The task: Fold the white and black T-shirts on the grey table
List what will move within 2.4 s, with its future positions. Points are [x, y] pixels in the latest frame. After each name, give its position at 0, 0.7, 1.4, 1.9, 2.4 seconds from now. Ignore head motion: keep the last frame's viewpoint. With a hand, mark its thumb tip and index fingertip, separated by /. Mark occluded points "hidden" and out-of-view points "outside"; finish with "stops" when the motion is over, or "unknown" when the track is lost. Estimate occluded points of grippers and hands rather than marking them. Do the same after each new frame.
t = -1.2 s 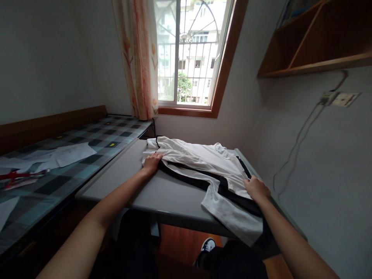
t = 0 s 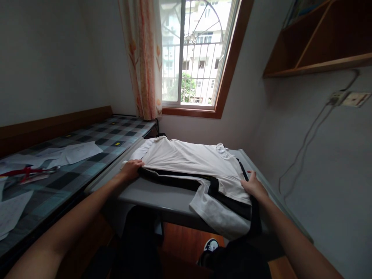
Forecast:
black T-shirt with yellow mark: [224, 200] [217, 204] stops
white T-shirt: [218, 214] [205, 216] stops
plain black T-shirt: [171, 181] [163, 187] [161, 189] stops
left hand: [139, 171]/[143, 170] [139, 188]/[149, 169] [150, 162]/[151, 159] [142, 159]/[129, 157] [144, 162]/[142, 154]
right hand: [241, 179]/[249, 172] [229, 170]/[238, 162] [241, 186]/[237, 171] [231, 181]/[237, 171] [232, 177]/[231, 172]

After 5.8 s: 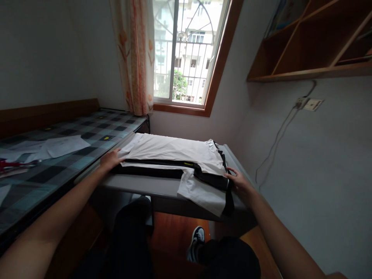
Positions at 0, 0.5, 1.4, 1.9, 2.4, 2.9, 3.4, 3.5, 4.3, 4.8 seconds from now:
plain black T-shirt: [152, 172] [160, 180] stops
left hand: [126, 159]/[121, 151] [146, 163]/[149, 159] [149, 162]/[150, 162] [148, 163]/[150, 162] [148, 164]/[149, 165] [154, 160]/[157, 160] [157, 159]/[158, 161] [157, 159]/[158, 162] [140, 160]/[143, 159] [139, 159]/[140, 160]
right hand: [222, 173]/[224, 168] [223, 175]/[224, 168] [216, 183]/[216, 182] [214, 179]/[214, 181] [215, 181]/[214, 185] [215, 182]/[214, 183] [215, 183]/[213, 182] [216, 183]/[213, 182] [214, 187]/[215, 183] [217, 183]/[216, 185]

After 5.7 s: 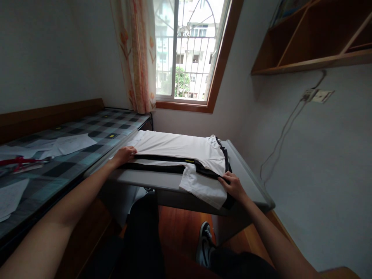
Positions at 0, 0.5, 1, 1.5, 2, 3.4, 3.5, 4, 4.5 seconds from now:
left hand: [134, 156]/[137, 156] [149, 158]/[151, 157] [194, 167]/[202, 165] [195, 169]/[200, 171] [201, 169]/[206, 169] [137, 156]/[136, 153] [137, 156]/[136, 153] [136, 159]/[136, 153] [143, 146]/[143, 148]
right hand: [218, 178]/[219, 182] [221, 176]/[221, 180] [221, 179]/[218, 178] [218, 178]/[217, 180] [228, 175]/[223, 171] [233, 172]/[231, 169] [233, 173]/[231, 170] [232, 175]/[232, 171] [232, 162]/[231, 159]

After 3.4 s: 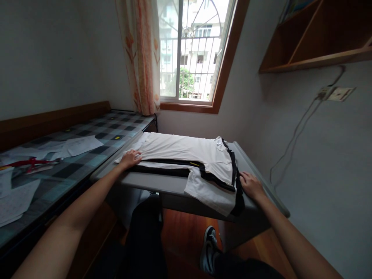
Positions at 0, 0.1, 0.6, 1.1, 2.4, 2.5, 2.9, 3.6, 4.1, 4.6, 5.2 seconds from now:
left hand: [141, 158]/[141, 155] [141, 158]/[141, 155] [140, 161]/[141, 155] [147, 148]/[147, 151] [213, 161]/[209, 166] [211, 155]/[207, 162] [207, 152]/[205, 157] [204, 156]/[204, 156] [202, 155]/[201, 155] [200, 156]/[205, 156] [192, 157]/[193, 156]
right hand: [241, 177]/[238, 173] [241, 177]/[239, 174] [240, 179]/[239, 175] [239, 165]/[238, 162] [225, 154]/[224, 155] [225, 154]/[222, 157] [222, 169]/[218, 163] [220, 157]/[220, 157] [224, 157]/[222, 153] [222, 158]/[218, 158] [224, 158]/[224, 154]

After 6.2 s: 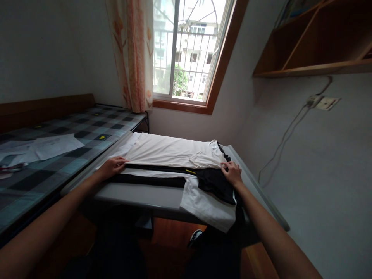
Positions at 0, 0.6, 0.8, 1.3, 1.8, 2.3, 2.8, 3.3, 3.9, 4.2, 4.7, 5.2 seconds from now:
left hand: [127, 165]/[130, 164] [124, 165]/[127, 163] [123, 163]/[125, 161] [124, 159]/[125, 158] [121, 159]/[123, 157] [124, 165]/[128, 164] [124, 166]/[127, 164] [115, 160]/[118, 158] [136, 162]/[136, 163] [188, 159]/[191, 158] [195, 161]/[196, 159] [210, 167]/[212, 162]
right hand: [223, 167]/[221, 164] [222, 170]/[219, 167] [222, 169]/[220, 167] [223, 168]/[221, 168] [225, 167]/[223, 167] [212, 168]/[209, 167] [222, 169]/[218, 164] [229, 170]/[226, 169] [227, 169]/[225, 166] stops

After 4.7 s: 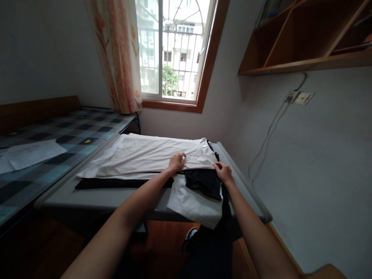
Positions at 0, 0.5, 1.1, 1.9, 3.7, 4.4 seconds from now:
left hand: [184, 159]/[186, 157] [198, 165]/[201, 160] [163, 167]/[165, 165] [108, 172]/[119, 171] [115, 154]/[114, 155] [110, 156]/[108, 151]
right hand: [214, 164]/[213, 166] [214, 164]/[213, 165] [213, 166]/[212, 165] [212, 168]/[208, 168] [206, 160]/[205, 159] [207, 159]/[208, 162]

